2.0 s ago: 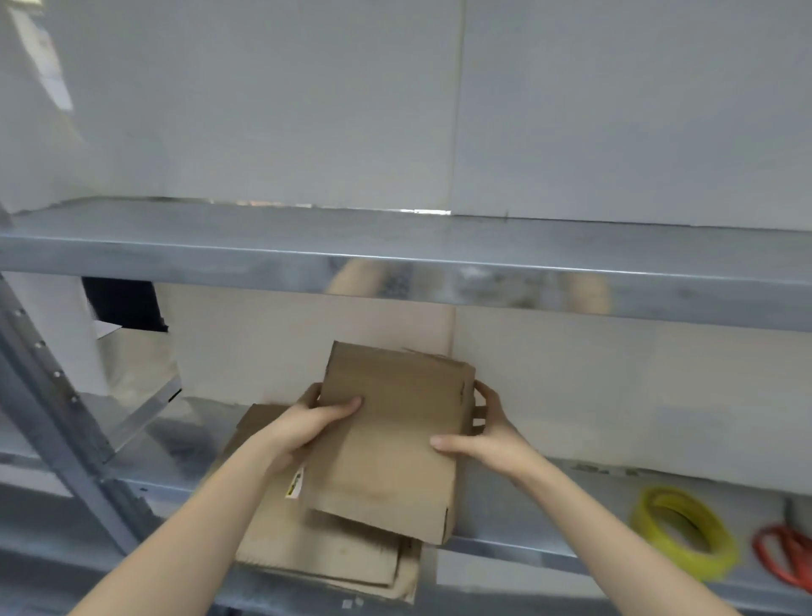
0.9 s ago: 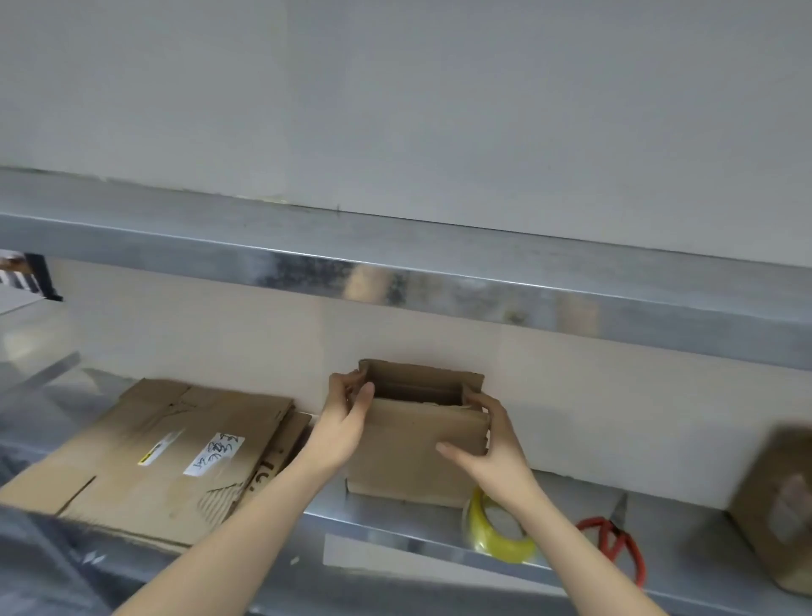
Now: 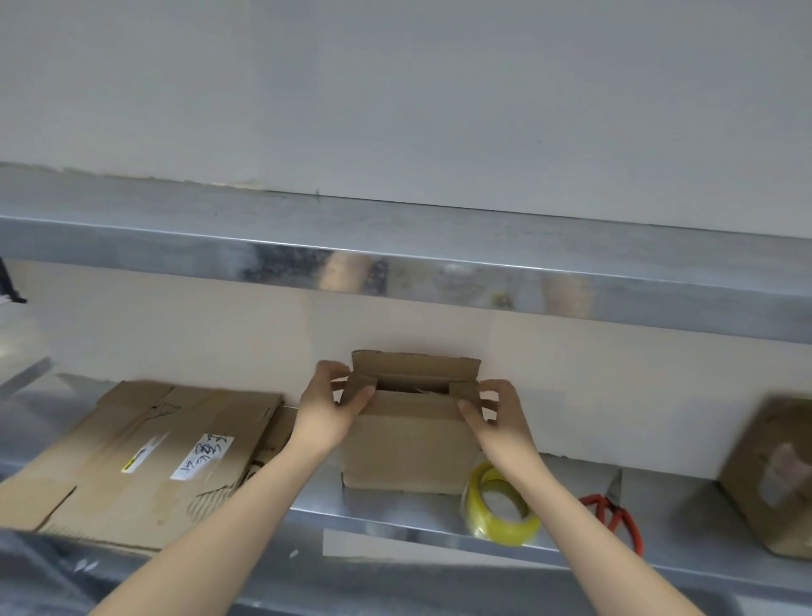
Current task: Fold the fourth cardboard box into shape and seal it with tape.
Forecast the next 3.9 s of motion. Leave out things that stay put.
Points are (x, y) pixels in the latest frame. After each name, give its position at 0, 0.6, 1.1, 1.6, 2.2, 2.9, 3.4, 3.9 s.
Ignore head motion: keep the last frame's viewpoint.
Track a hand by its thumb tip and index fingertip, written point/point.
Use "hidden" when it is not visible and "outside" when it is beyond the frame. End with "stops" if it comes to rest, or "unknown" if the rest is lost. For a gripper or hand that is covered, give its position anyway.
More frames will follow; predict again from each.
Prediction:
yellow tape roll: (501, 504) (501, 504) (501, 504) (501, 500) (544, 416) (525, 394) (537, 404) (543, 393)
left hand: (369, 386)/(352, 372) (370, 378)/(365, 384) (407, 364)/(407, 361) (423, 368)/(419, 366) (484, 366)/(485, 350) (516, 364)/(518, 345) (542, 402)/(527, 356) (519, 374)/(514, 373)
right hand: (463, 398)/(473, 385) (458, 393)/(457, 384) (508, 406)/(511, 393) (482, 491)/(495, 487) (541, 407)/(545, 428) (526, 396)/(508, 382) (544, 372)/(536, 396) (575, 385)/(558, 414)

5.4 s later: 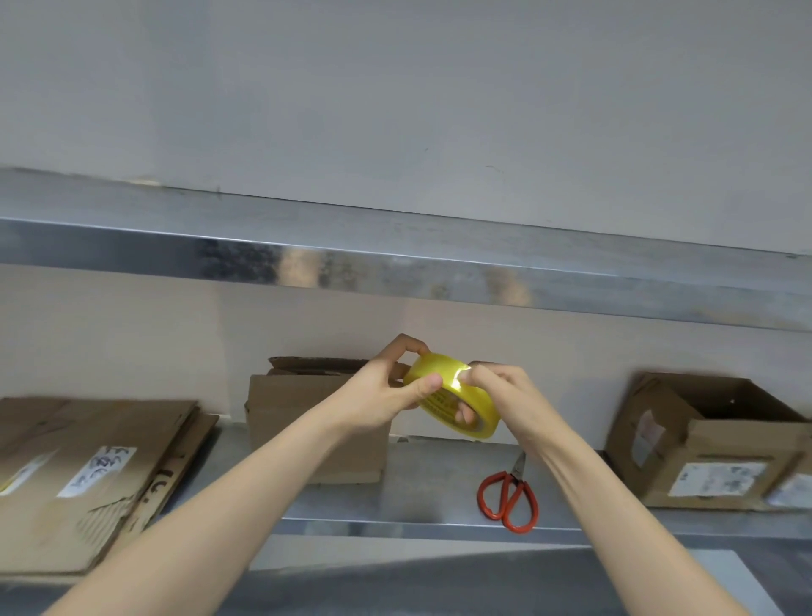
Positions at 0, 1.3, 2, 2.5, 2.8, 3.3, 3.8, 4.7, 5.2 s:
yellow tape roll: (453, 395) (462, 402) (462, 393) (460, 391) (456, 392) (447, 396) (467, 371) (441, 334) (449, 344)
left hand: (442, 377)/(432, 359) (461, 383)/(453, 360) (439, 368)/(436, 373) (405, 326)/(406, 332) (423, 316)/(427, 324) (471, 350)/(489, 341) (426, 331)/(441, 314) (327, 319)/(314, 321) (322, 314)/(322, 323)
right hand: (457, 371)/(460, 406) (466, 364)/(450, 397) (465, 371)/(449, 395) (461, 369)/(461, 401) (446, 394)/(456, 414) (453, 414)/(500, 417) (469, 396)/(481, 381) (455, 349)/(445, 341) (446, 340)/(443, 337)

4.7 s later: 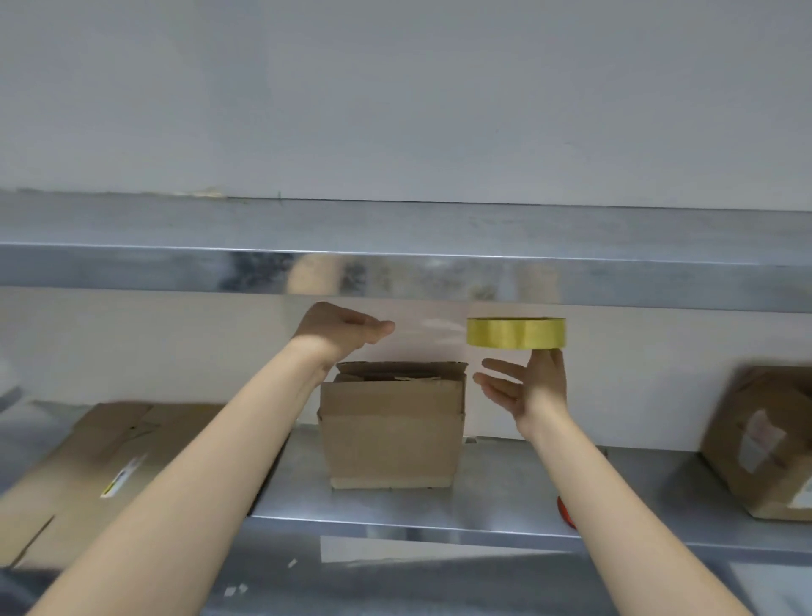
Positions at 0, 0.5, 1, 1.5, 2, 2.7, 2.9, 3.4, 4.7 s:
yellow tape roll: (515, 333) (524, 343) (511, 332) (481, 342) (469, 354) (428, 362) (416, 362) (421, 362) (429, 364)
left hand: (397, 324)/(382, 326) (390, 318)/(390, 328) (383, 312)/(381, 327) (367, 349)/(361, 362) (372, 352)/(367, 365) (351, 365)/(329, 373) (339, 371)/(320, 378) (341, 372)/(331, 382) (337, 357)/(337, 377)
right hand: (532, 349)/(520, 341) (522, 339)/(516, 335) (482, 342)/(485, 348) (491, 334)/(470, 359) (489, 346)/(475, 362) (442, 369)/(453, 374) (432, 369)/(446, 372) (438, 368)/(445, 371) (444, 371)/(455, 376)

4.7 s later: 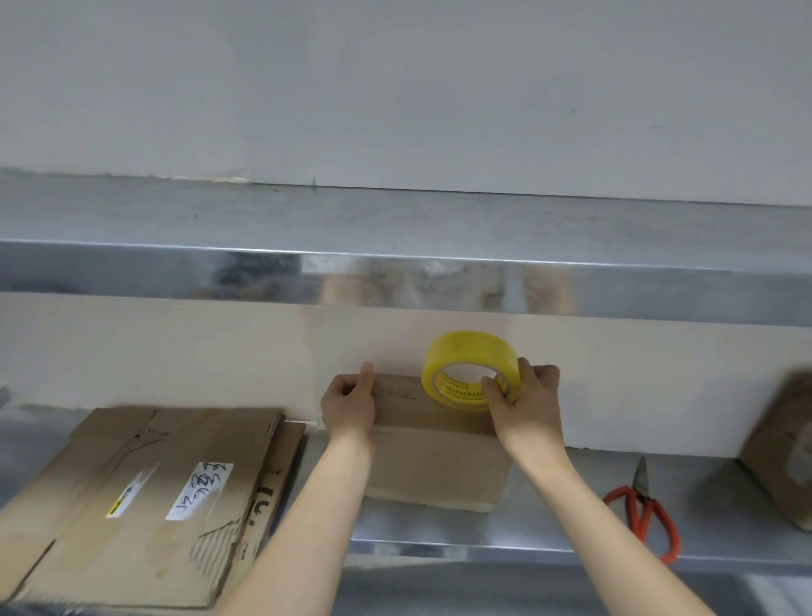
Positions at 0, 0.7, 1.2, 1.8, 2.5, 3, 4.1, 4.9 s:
yellow tape roll: (471, 371) (494, 372) (494, 373) (482, 383) (497, 404) (613, 418) (687, 450) (725, 518)
left hand: (366, 362)/(368, 385) (370, 370)/(374, 392) (360, 370)/(371, 391) (354, 386)/(361, 383) (425, 377)/(424, 352) (441, 384)/(428, 359) (439, 389)/(436, 358) (510, 392)/(509, 366)
right hand: (489, 379)/(500, 384) (489, 377)/(504, 381) (491, 378)/(506, 383) (493, 378)/(509, 383) (493, 377)/(509, 383) (580, 388)/(579, 379) (623, 416)/(616, 397) (571, 466)/(583, 454)

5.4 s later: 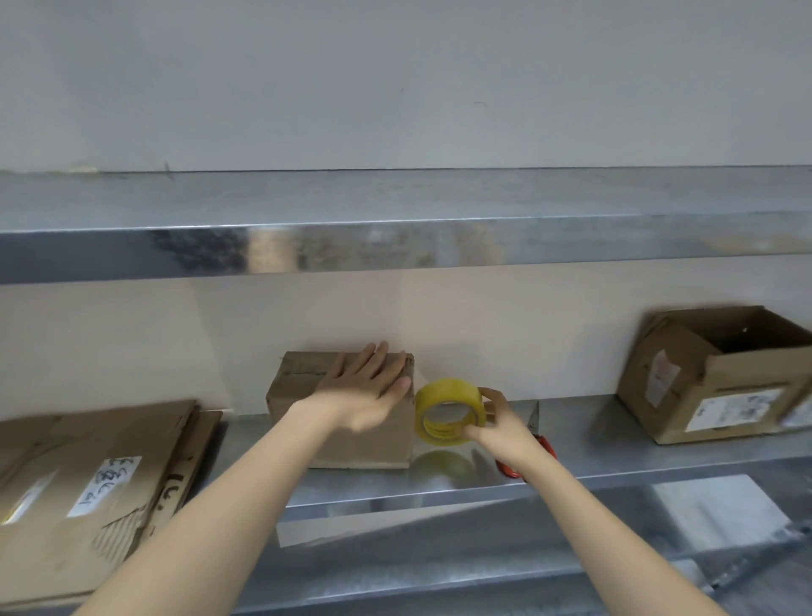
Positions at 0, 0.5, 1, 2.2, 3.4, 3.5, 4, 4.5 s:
yellow tape roll: (449, 411) (469, 394) stops
red-handled scissors: (529, 448) (527, 444) (544, 414) (443, 435) (540, 413) (548, 423) (529, 424) (525, 427)
left hand: (403, 377)/(403, 350) (383, 343)/(387, 354) (366, 372)/(365, 349) (364, 356)/(358, 368) (356, 357)/(355, 347) (356, 357)/(354, 347) (355, 358)/(353, 349) (413, 389)/(415, 375)
right hand: (457, 430)/(471, 394) (511, 447)/(536, 446) (531, 416)/(531, 440) (432, 387)/(429, 448) (528, 401)/(540, 431) (537, 423)/(556, 436) (520, 431)/(540, 431) (519, 436)/(541, 434)

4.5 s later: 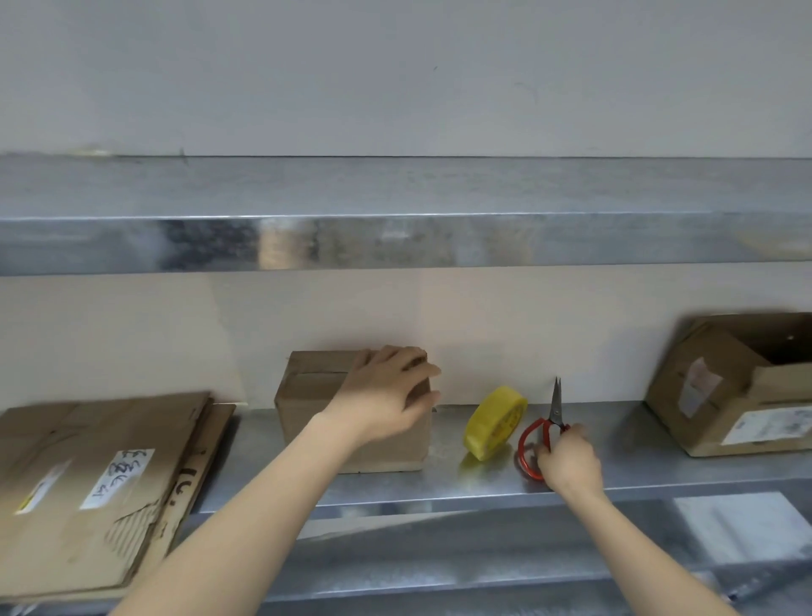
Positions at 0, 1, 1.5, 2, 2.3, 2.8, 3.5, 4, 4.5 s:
yellow tape roll: (495, 423) (495, 423) (495, 423) (495, 423) (495, 423) (495, 423) (510, 398) (507, 402) (501, 375)
red-handled scissors: (549, 433) (553, 447) (554, 455) stops
left hand: (436, 392)/(436, 376) (430, 385)/(419, 399) (442, 381)/(445, 350) (348, 349)/(314, 323) (320, 355)/(294, 339) (340, 324)/(335, 315) (396, 327)/(402, 308) (405, 344)/(415, 327) (441, 368)/(452, 346)
right hand: (542, 442)/(565, 441) (547, 455)/(573, 447) (547, 456)/(572, 451) (414, 347)/(434, 329) (398, 364)/(413, 335) (476, 370)/(491, 340) (506, 385)/(499, 377) (505, 380)/(490, 376) (477, 388)/(497, 368)

